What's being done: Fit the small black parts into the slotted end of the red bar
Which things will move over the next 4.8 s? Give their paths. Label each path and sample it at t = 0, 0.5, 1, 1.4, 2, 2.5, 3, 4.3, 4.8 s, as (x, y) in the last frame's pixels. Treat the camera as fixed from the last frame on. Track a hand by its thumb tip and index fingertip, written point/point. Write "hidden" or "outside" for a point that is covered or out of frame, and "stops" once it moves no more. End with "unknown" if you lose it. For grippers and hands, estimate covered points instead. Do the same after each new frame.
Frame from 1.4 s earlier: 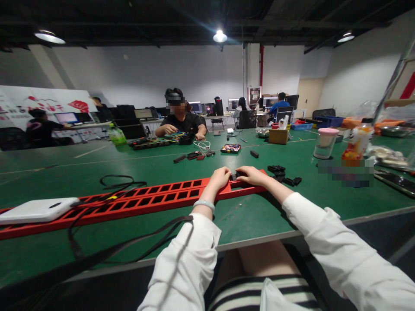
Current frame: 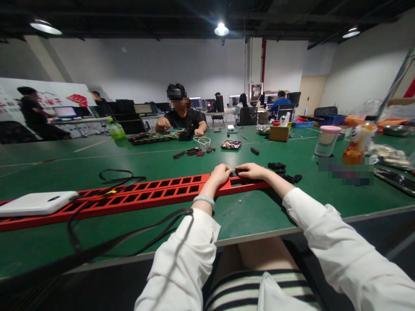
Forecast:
small black plastic part: hidden hidden hidden hidden hidden hidden hidden (266, 158) (241, 166)
left hand: (231, 171)/(232, 175) (231, 171)/(232, 175) (233, 170)/(234, 173) (233, 170)/(235, 172) (237, 168)/(238, 168) (239, 165)/(241, 165) (243, 168)/(246, 163) (242, 175)/(242, 162) (240, 175)/(240, 170)
right hand: (240, 175)/(234, 169) (240, 175)/(233, 169) (240, 176)/(234, 171) (240, 176)/(231, 173) (240, 171)/(236, 171) (242, 164)/(240, 165) (246, 162)/(244, 164) (268, 160)/(263, 156) (242, 167)/(238, 164)

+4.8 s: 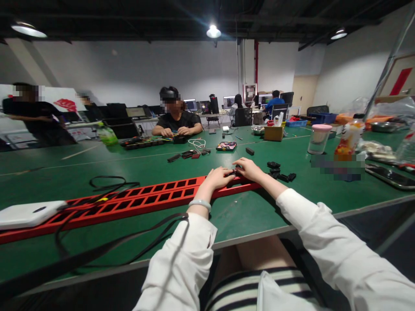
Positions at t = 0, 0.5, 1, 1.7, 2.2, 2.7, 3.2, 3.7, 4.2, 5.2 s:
right hand: (237, 168)/(233, 166) (234, 169)/(234, 171) (234, 171)/(235, 172) (235, 171)/(236, 174) (234, 171)/(235, 173) (235, 171)/(235, 172) (236, 171)/(235, 170) (242, 167)/(242, 166) (269, 163)/(268, 162) (265, 160)/(260, 154)

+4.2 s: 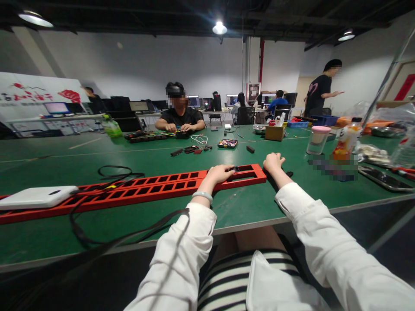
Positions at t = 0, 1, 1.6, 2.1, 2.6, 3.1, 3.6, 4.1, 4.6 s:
small black plastic part: hidden (262, 156) (242, 160) (239, 164) stops
right hand: (267, 161)/(267, 160) (264, 158)/(259, 153) (243, 161)/(238, 156) (240, 165)/(236, 163) (240, 168)/(237, 164) (240, 169)/(237, 160) (239, 170)/(236, 163) stops

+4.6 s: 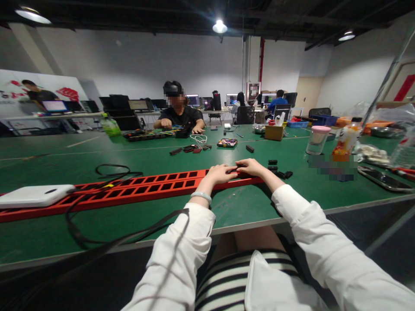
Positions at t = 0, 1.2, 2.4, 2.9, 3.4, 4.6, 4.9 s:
right hand: (238, 170)/(235, 164) (242, 171)/(236, 164) (241, 170)/(235, 167) (259, 160)/(255, 156) unknown

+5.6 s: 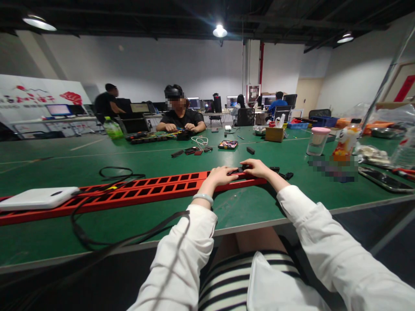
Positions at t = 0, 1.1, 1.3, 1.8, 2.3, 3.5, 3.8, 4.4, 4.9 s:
small black plastic part: hidden hidden hidden hidden hidden hidden (273, 169) (258, 156) (232, 173)
left hand: (239, 176)/(238, 168) (239, 176)/(238, 169) (239, 176)/(238, 169) (239, 176)/(238, 169) (239, 176)/(238, 169) (239, 176)/(237, 169) (238, 176)/(237, 169) (236, 177)/(236, 167) (227, 176)/(231, 166)
right hand: (246, 171)/(241, 164) (246, 172)/(240, 165) (246, 172)/(241, 165) (245, 172)/(240, 166) (247, 170)/(241, 167) (269, 167)/(276, 165) (269, 168)/(276, 165) (258, 160)/(255, 158) (234, 181)/(231, 171)

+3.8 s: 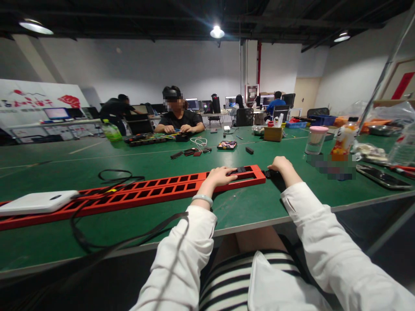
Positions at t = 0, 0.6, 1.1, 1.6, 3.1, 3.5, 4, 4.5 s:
small black plastic part: (272, 168) (257, 156) (231, 173) (230, 176) stops
left hand: (238, 177)/(237, 169) (235, 177)/(235, 167) (226, 177)/(230, 167) (228, 177)/(230, 167) (229, 176)/(233, 171) (229, 176)/(234, 171) (230, 176)/(233, 171) (232, 173)/(231, 168)
right hand: (268, 168)/(274, 165) (257, 160)/(254, 158) (233, 181)/(230, 171) (231, 183)/(227, 176) (231, 183)/(227, 180) (232, 182)/(227, 180) (231, 183)/(228, 182) (234, 177)/(230, 168)

